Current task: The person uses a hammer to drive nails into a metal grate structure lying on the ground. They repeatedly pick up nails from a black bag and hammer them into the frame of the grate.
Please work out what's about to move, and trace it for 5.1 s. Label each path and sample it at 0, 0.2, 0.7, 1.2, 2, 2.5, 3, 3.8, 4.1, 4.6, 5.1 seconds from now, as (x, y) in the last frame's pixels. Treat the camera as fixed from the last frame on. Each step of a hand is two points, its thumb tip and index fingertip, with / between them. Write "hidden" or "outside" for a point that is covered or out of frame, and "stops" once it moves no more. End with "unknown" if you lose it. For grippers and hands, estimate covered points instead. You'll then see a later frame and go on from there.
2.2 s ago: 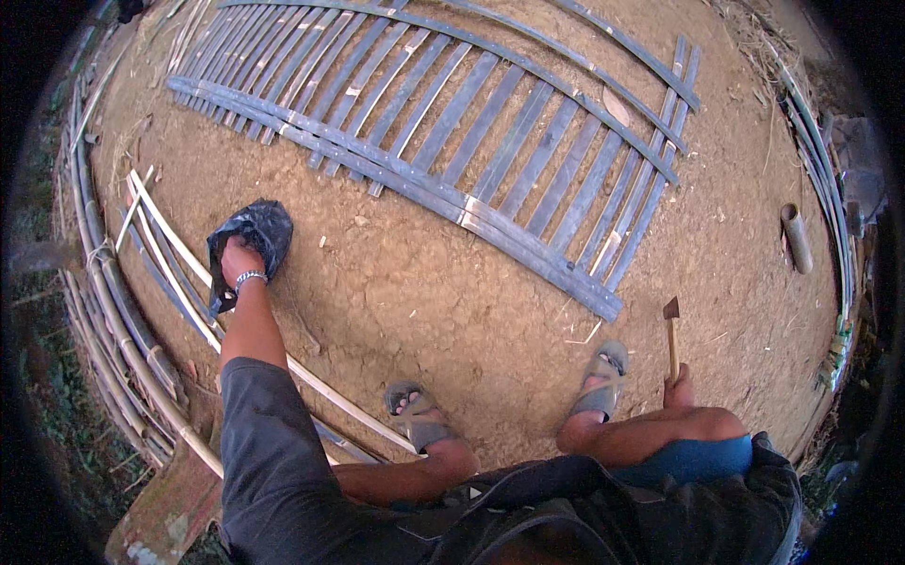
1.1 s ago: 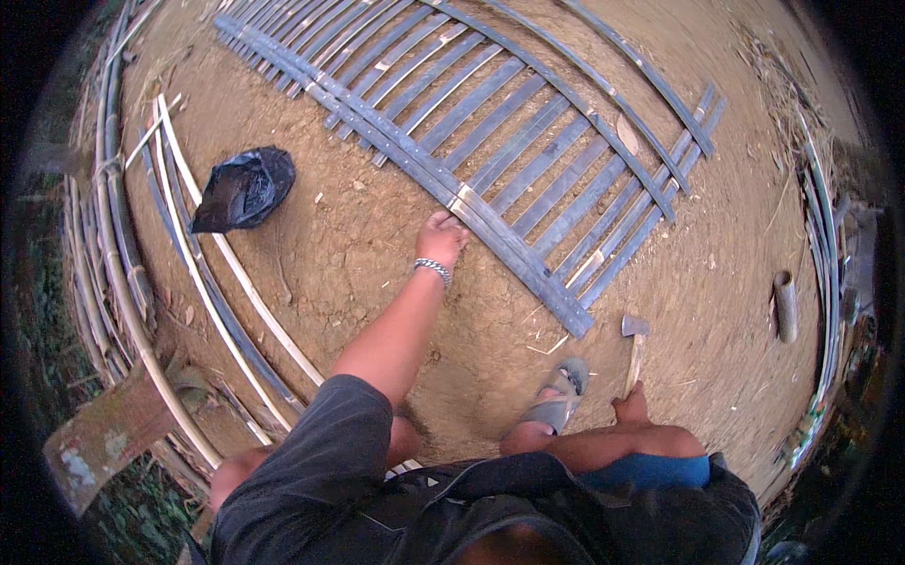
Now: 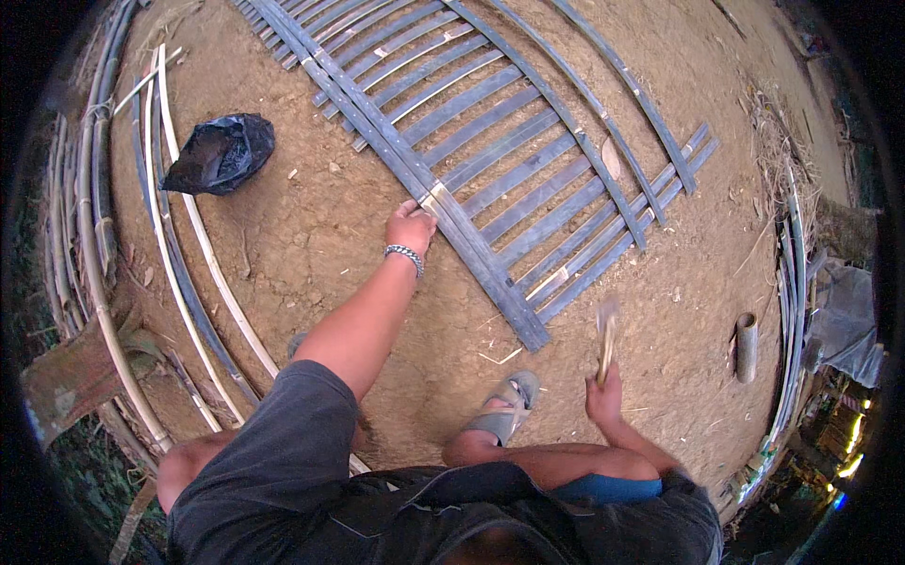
wooden-handled hatchet hammer: (607, 339) (556, 234) (479, 137) (469, 140) (473, 142) (470, 141) (467, 142) (464, 141) (464, 144) (462, 144) (486, 179)
small metal nails: (419, 209) (422, 209) (423, 210) (414, 223) (413, 225) (418, 233) (421, 197) (430, 188) (437, 188) stops
left hand: (430, 213)/(424, 201) (433, 214)/(427, 200) (434, 217)/(426, 202) (420, 224)/(421, 218) (421, 224)/(422, 219) (429, 231)/(427, 230) (425, 193)/(424, 191) (433, 185)/(428, 183) (433, 189)/(429, 187) (436, 192)/(435, 188) (441, 197)/(441, 190)
right hand: (589, 380)/(600, 361) (545, 290)/(557, 269) (450, 196)/(483, 187) (450, 198)/(485, 190) (449, 196)/(487, 187) (448, 199)/(486, 188) (450, 199)/(485, 187) (450, 199)/(483, 188) (449, 200)/(483, 187) (449, 200)/(482, 186) (477, 233)/(488, 208)

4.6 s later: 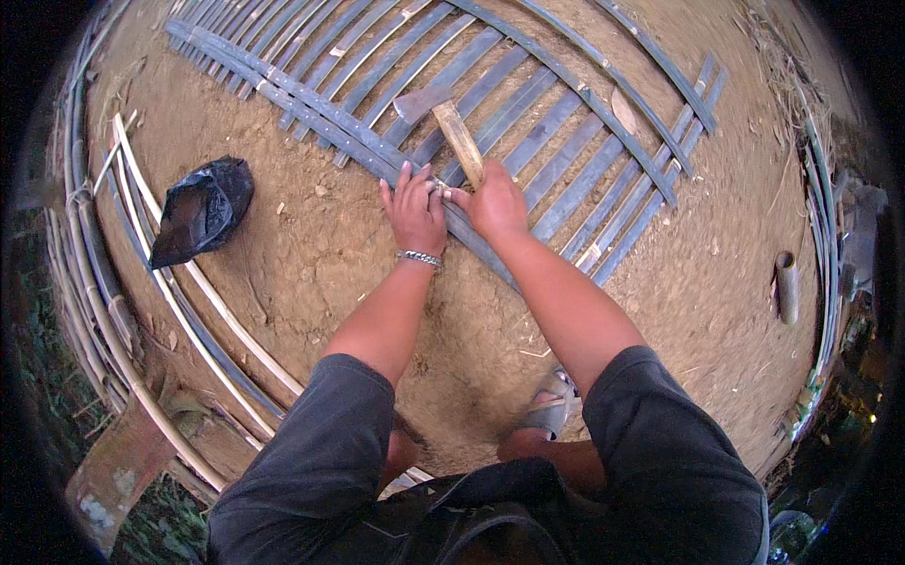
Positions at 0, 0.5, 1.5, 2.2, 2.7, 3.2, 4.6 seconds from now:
wooden-handled hatchet hammer: (452, 131) (488, 168) (488, 204) (506, 188) (531, 181) (496, 206) (502, 173)
left hand: (436, 190)/(435, 186) (444, 195)/(441, 187) (447, 193)/(443, 183) (446, 193)/(445, 188) (404, 139)/(398, 123) (420, 126)/(404, 103) (377, 158)/(371, 147)
right hand: (453, 196)/(486, 173) (491, 230)/(498, 199) (522, 249)/(518, 217) (518, 244)/(524, 216) (510, 235)/(521, 224) (512, 254)/(514, 217) (486, 229)/(497, 211)

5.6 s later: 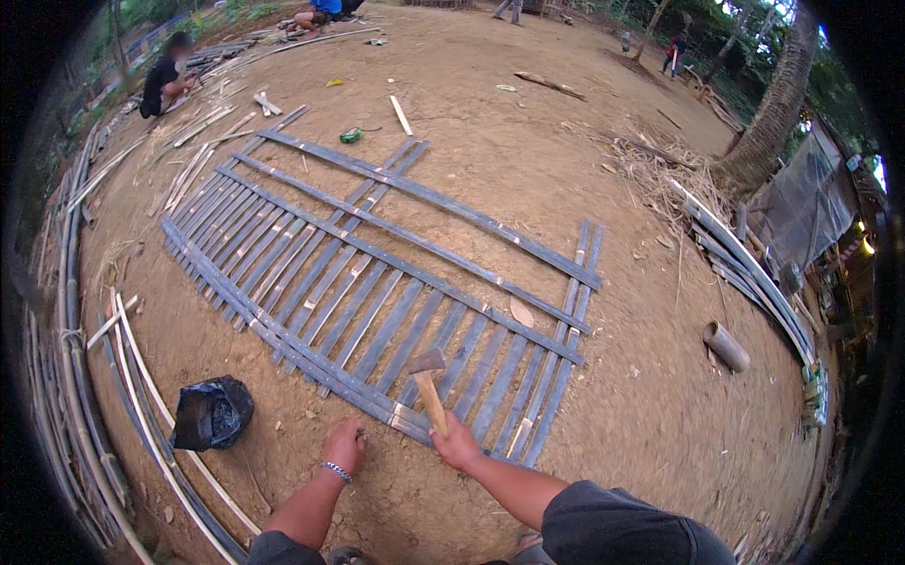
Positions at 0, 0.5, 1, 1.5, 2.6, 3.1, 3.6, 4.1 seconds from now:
wooden-handled hatchet hammer: (428, 391) (426, 390) (426, 392) (432, 387) (425, 389) (424, 388) (429, 415) (434, 416)
left hand: (359, 437)/(356, 432) (368, 452)/(367, 446) (369, 438)/(363, 430) (373, 424)/(373, 427) (391, 410)/(390, 408) (394, 410)/(394, 408) stops
right hand: (431, 431)/(440, 414) (427, 429)/(435, 411) (427, 431)/(435, 416) (431, 428)/(440, 410) (429, 432)/(437, 412) (429, 432)/(438, 412) (460, 445)/(455, 420) (463, 442)/(452, 417)

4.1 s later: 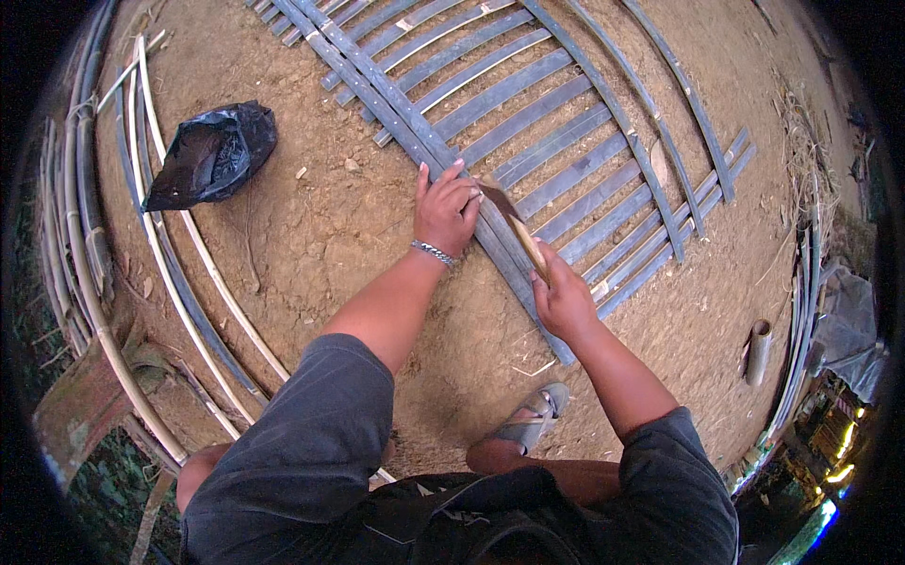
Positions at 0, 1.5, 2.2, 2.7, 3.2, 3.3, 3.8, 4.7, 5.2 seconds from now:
wooden-handled hatchet hammer: (518, 227) (546, 198) (532, 234) (518, 227) (551, 236) (513, 224) (526, 225) (483, 110) (550, 222)
left hand: (475, 197)/(476, 193) (477, 196)/(477, 195) (477, 125)/(470, 96) stops
right hand: (535, 276)/(539, 240) (525, 255)/(536, 229) (538, 277)/(543, 245) (544, 270)/(541, 234) (551, 278)/(547, 239) (548, 272)/(540, 234) (550, 273)/(545, 235) (468, 179)/(490, 141) (529, 279)/(547, 251)

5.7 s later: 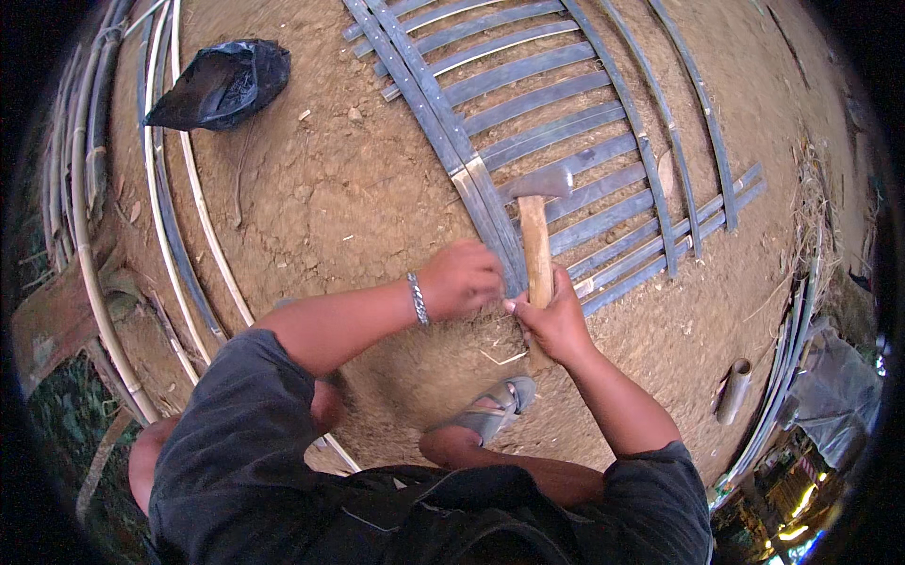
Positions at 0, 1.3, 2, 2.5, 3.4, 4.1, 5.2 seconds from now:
wooden-handled hatchet hammer: (534, 233) (518, 196) (509, 186) (532, 180) (574, 199) (590, 151) (521, 198)
left hand: (496, 288)/(496, 282) (471, 163)/(469, 157) (472, 166)/(471, 160) (473, 167)/(471, 163) (468, 93)/(463, 58) stops
right hand: (512, 302)/(537, 267) (514, 263)/(532, 233) (525, 250)/(533, 213) (526, 247)/(543, 210) (529, 249)/(546, 209) (549, 247)/(570, 208) (527, 256)/(535, 232)

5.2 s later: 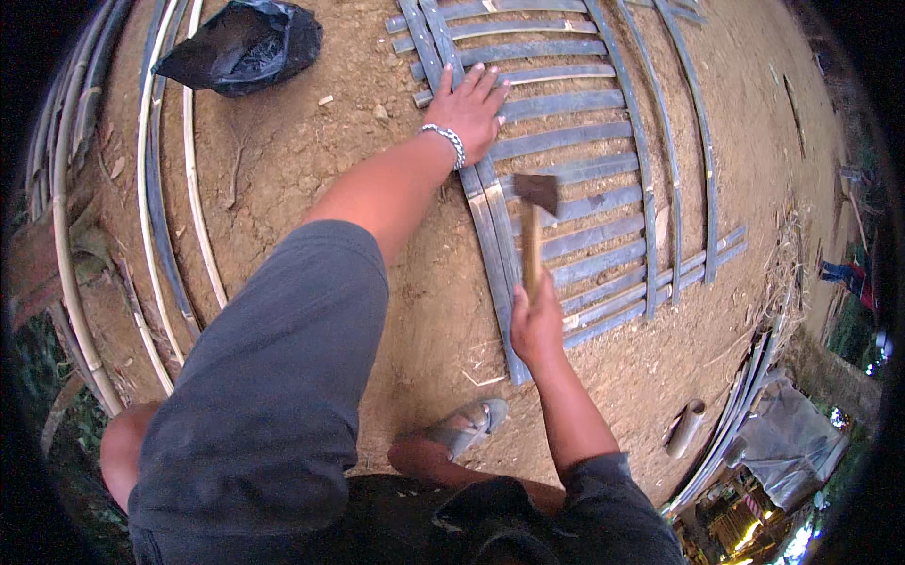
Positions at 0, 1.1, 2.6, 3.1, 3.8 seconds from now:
wooden-handled hatchet hammer: (532, 230) (596, 363) (577, 409) (574, 474) (627, 285)
left hand: (498, 113)/(504, 79) (449, 174)/(447, 176) (254, 55)/(251, 51) (251, 52)/(249, 50) (283, 165)/(278, 150)
right hand: (528, 287)/(540, 266) (562, 394)/(569, 388) (550, 447)/(558, 440) (547, 503)/(563, 496) (621, 334)/(629, 316)

